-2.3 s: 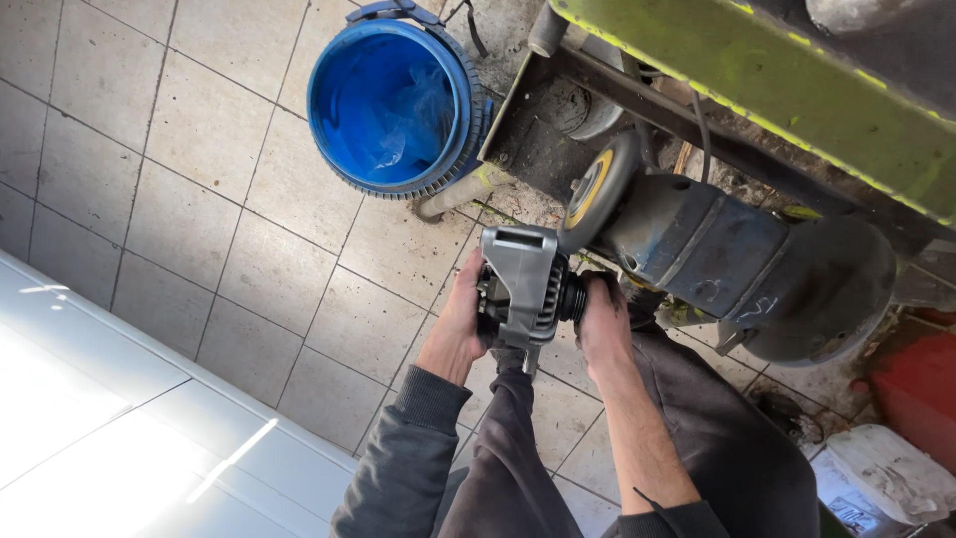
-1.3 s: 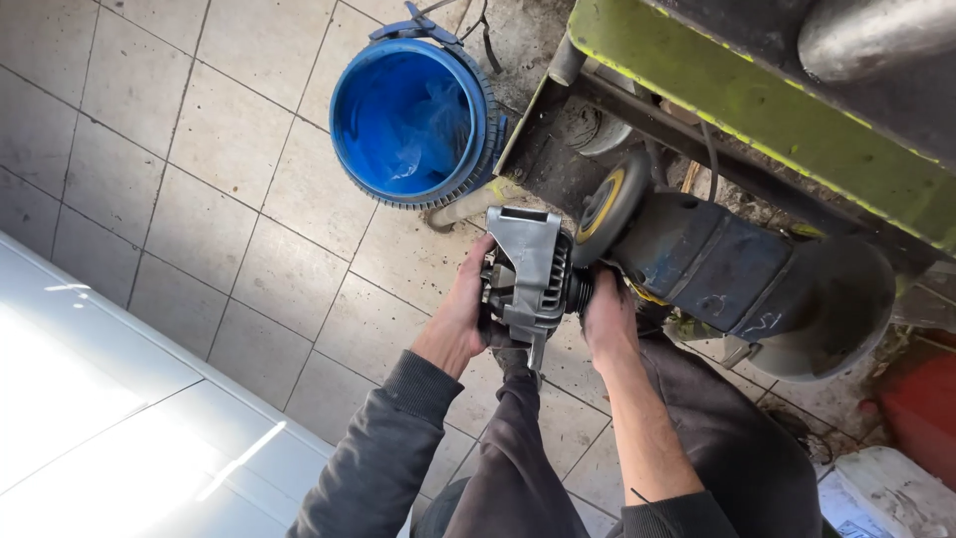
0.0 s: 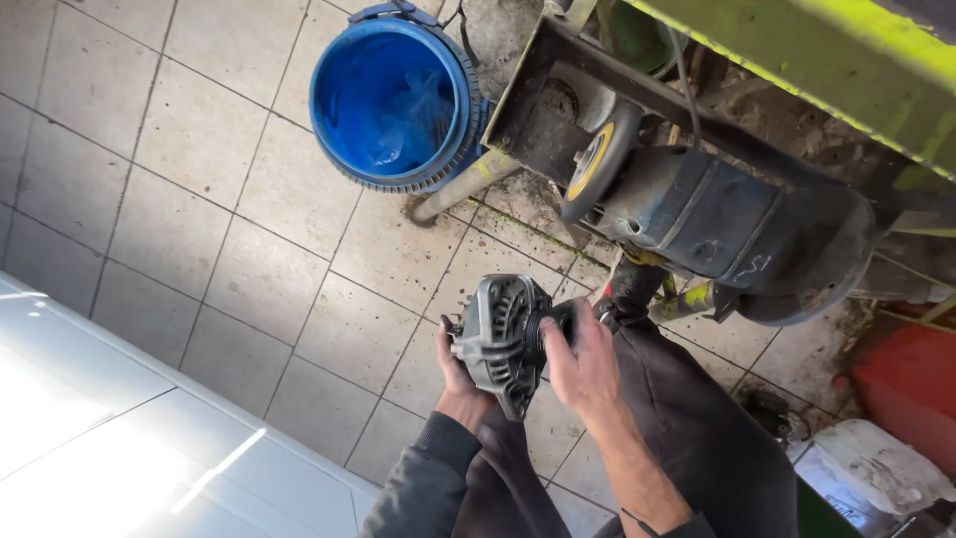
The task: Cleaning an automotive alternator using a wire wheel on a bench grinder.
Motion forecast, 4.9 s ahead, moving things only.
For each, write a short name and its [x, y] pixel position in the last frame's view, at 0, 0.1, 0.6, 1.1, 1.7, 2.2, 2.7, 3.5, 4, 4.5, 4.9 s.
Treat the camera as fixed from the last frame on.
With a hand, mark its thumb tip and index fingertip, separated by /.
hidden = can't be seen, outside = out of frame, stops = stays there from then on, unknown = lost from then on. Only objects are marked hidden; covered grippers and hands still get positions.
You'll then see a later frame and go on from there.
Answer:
silver alternator with black pulley: [505, 338] [503, 332] [515, 277] [509, 240] [507, 249] [510, 263] [518, 265] [520, 250] [518, 251] [489, 267] [485, 310]
left hand: [441, 316]/[499, 299] [437, 313]/[495, 293] [443, 266]/[481, 250] [450, 228]/[485, 209] [456, 231]/[484, 217] [466, 227]/[515, 228] [471, 228]/[510, 224] [466, 219]/[508, 221] [467, 218]/[504, 225] [443, 223]/[497, 235] [432, 248]/[482, 269]
right hand: [549, 320]/[575, 303] [550, 324]/[568, 304] [580, 281]/[579, 261] [590, 252]/[567, 247] [574, 265]/[568, 249] [564, 251]/[589, 243] [573, 238]/[590, 222] [581, 233]/[570, 237] [578, 247]/[567, 238] [547, 266]/[573, 258] [515, 367]/[528, 339]

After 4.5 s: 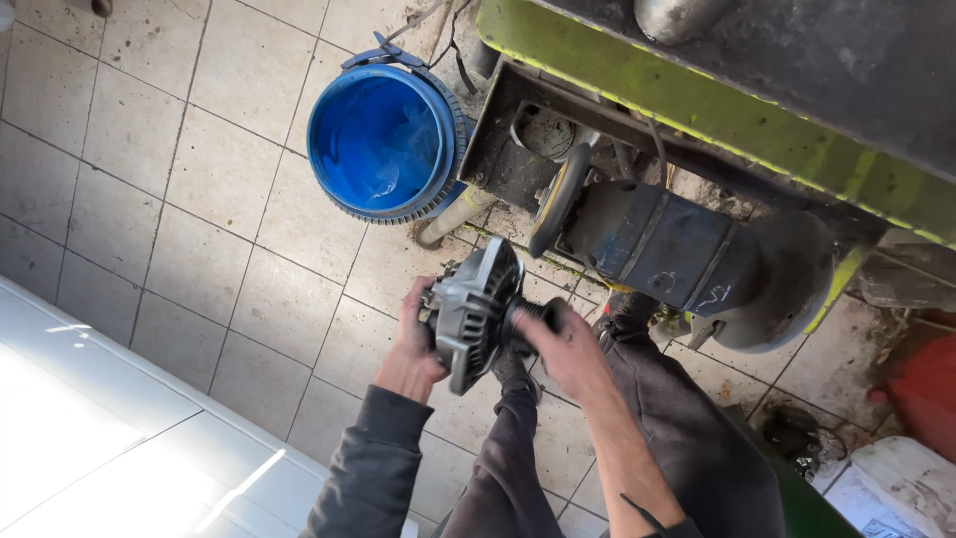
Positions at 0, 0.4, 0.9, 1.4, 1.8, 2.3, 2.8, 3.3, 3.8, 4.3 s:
silver alternator with black pulley: [475, 314] [474, 355] [478, 359] [497, 324] [502, 320] [516, 303] [527, 310] [500, 307] [510, 305] [514, 301]
left hand: [427, 276]/[480, 284] [419, 298]/[471, 315] [436, 322]/[480, 307] [451, 329]/[474, 324] [459, 334]/[481, 322] [467, 321]/[487, 315] [479, 324]/[502, 313] [463, 336]/[486, 320] [460, 331]/[482, 320] [469, 332]/[494, 318]
right hand: [532, 311]/[562, 299] [504, 414]/[520, 380] [493, 407]/[495, 406] [498, 354]/[505, 368] [486, 363]/[528, 371] [501, 346]/[546, 354] [508, 338]/[553, 346] [489, 334]/[536, 346] [497, 335]/[547, 337] [504, 328]/[551, 334]

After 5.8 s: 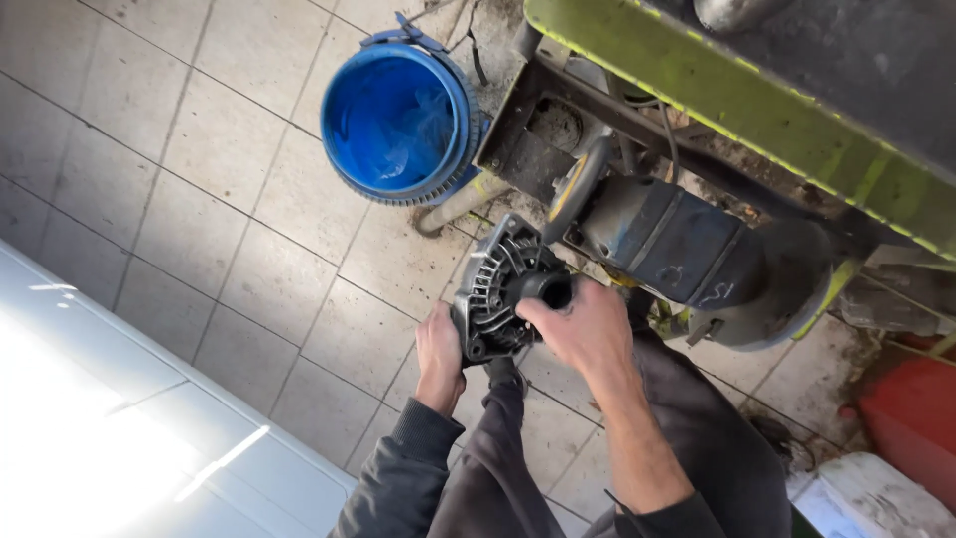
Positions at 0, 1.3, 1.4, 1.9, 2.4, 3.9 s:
silver alternator with black pulley: [511, 287] [507, 297] [504, 298] [482, 276] [480, 268] [493, 242]
left hand: [441, 313]/[460, 326] [456, 267]/[465, 296] [456, 257]/[462, 282] [474, 194]/[469, 199] [492, 179]/[473, 174] [497, 159]/[463, 148]
right hand: [523, 314]/[552, 319] [570, 285]/[566, 291] [570, 287]/[551, 294] [522, 296]/[491, 326] [509, 283]/[480, 315] [503, 250]/[496, 295]

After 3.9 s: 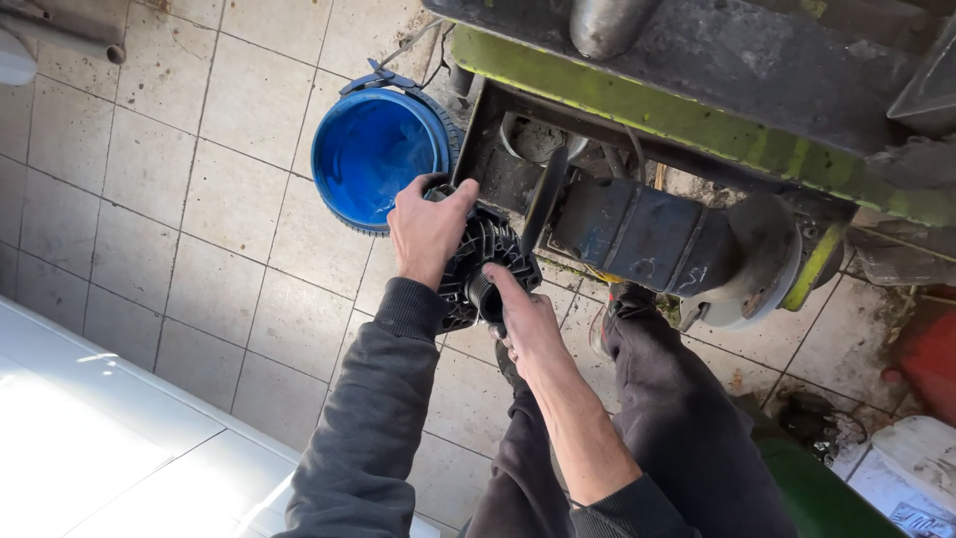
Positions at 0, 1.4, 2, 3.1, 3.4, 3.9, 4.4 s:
silver alternator with black pulley: [481, 262] [493, 271] [500, 278] [511, 297] [512, 293] [496, 315] [490, 355]
left hand: [472, 184]/[441, 177] [460, 212]/[429, 208] [477, 217]/[444, 216] [501, 231]/[465, 234] [500, 223]/[461, 228] [473, 252]/[440, 249] [453, 310]/[441, 303]
right hand: [491, 267]/[493, 310] [558, 261]/[549, 299] [565, 269]/[533, 284] [574, 290]/[552, 320] [572, 276]/[564, 308] [550, 293]/[538, 302] [533, 319]/[514, 321]

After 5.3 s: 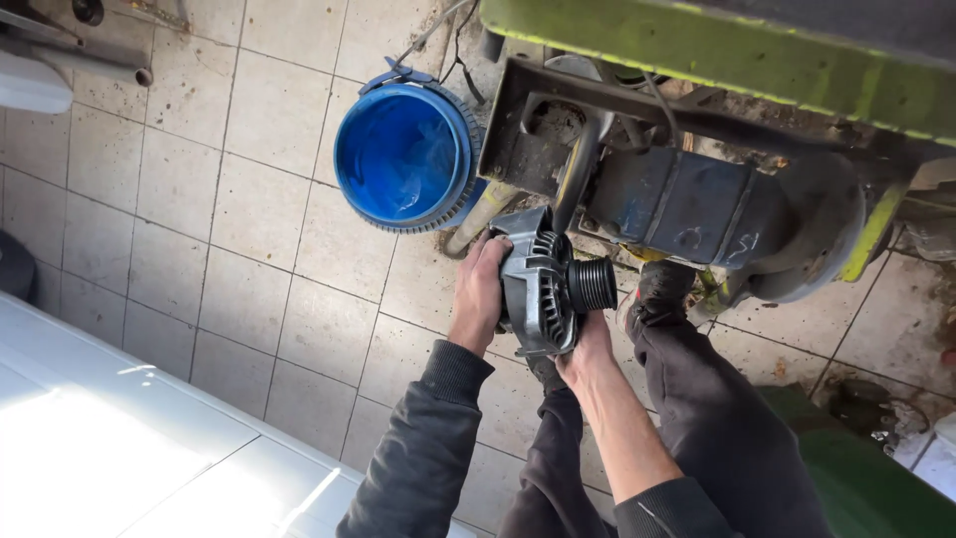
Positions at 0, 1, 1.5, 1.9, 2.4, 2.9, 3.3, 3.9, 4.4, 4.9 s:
silver alternator with black pulley: [541, 284] [543, 282] [551, 285] [549, 282] [541, 276] [544, 270] [552, 284] [544, 360] [560, 346] [549, 318]
left hand: [499, 240]/[514, 236] [503, 240]/[517, 239] [509, 235]/[532, 245] [509, 224]/[535, 244] [493, 213]/[525, 228] [497, 212]/[527, 232] [506, 224]/[534, 249] [530, 315]/[530, 303] [487, 294]/[536, 288] [507, 263]/[525, 274]
right hand: [586, 283]/[559, 280] [586, 287]/[557, 285] [592, 293]/[575, 310] [599, 286]/[572, 308] [595, 273]/[563, 300] [595, 278]/[556, 296] [602, 291]/[566, 310] [611, 341]/[587, 341] [621, 314]/[583, 308] [603, 294]/[569, 283]

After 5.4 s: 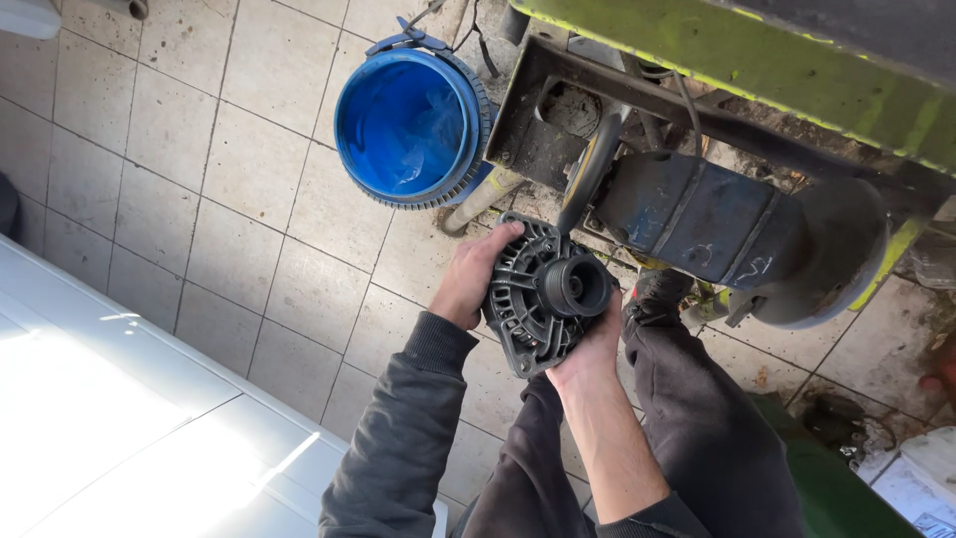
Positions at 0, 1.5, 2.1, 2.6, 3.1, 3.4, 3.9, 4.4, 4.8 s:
silver alternator with black pulley: [547, 294] [541, 258] [543, 258] [546, 272] [551, 300] [561, 347] [558, 368] [588, 386] [582, 342]
left hand: [513, 226]/[531, 239] [528, 170]/[520, 201] [535, 169]/[513, 196] [543, 180]/[520, 198] [539, 220]/[527, 251] [509, 321]/[513, 276] [478, 349]/[528, 308] [530, 394]/[547, 324] [530, 362]/[529, 293]
right hand: [612, 279]/[570, 259] [576, 257]/[527, 244] [574, 263]/[531, 253] [574, 279]/[531, 262] [598, 299]/[544, 284] [602, 323]/[559, 306] [601, 359]/[556, 339] [599, 345]/[545, 329] [573, 327]/[544, 323]

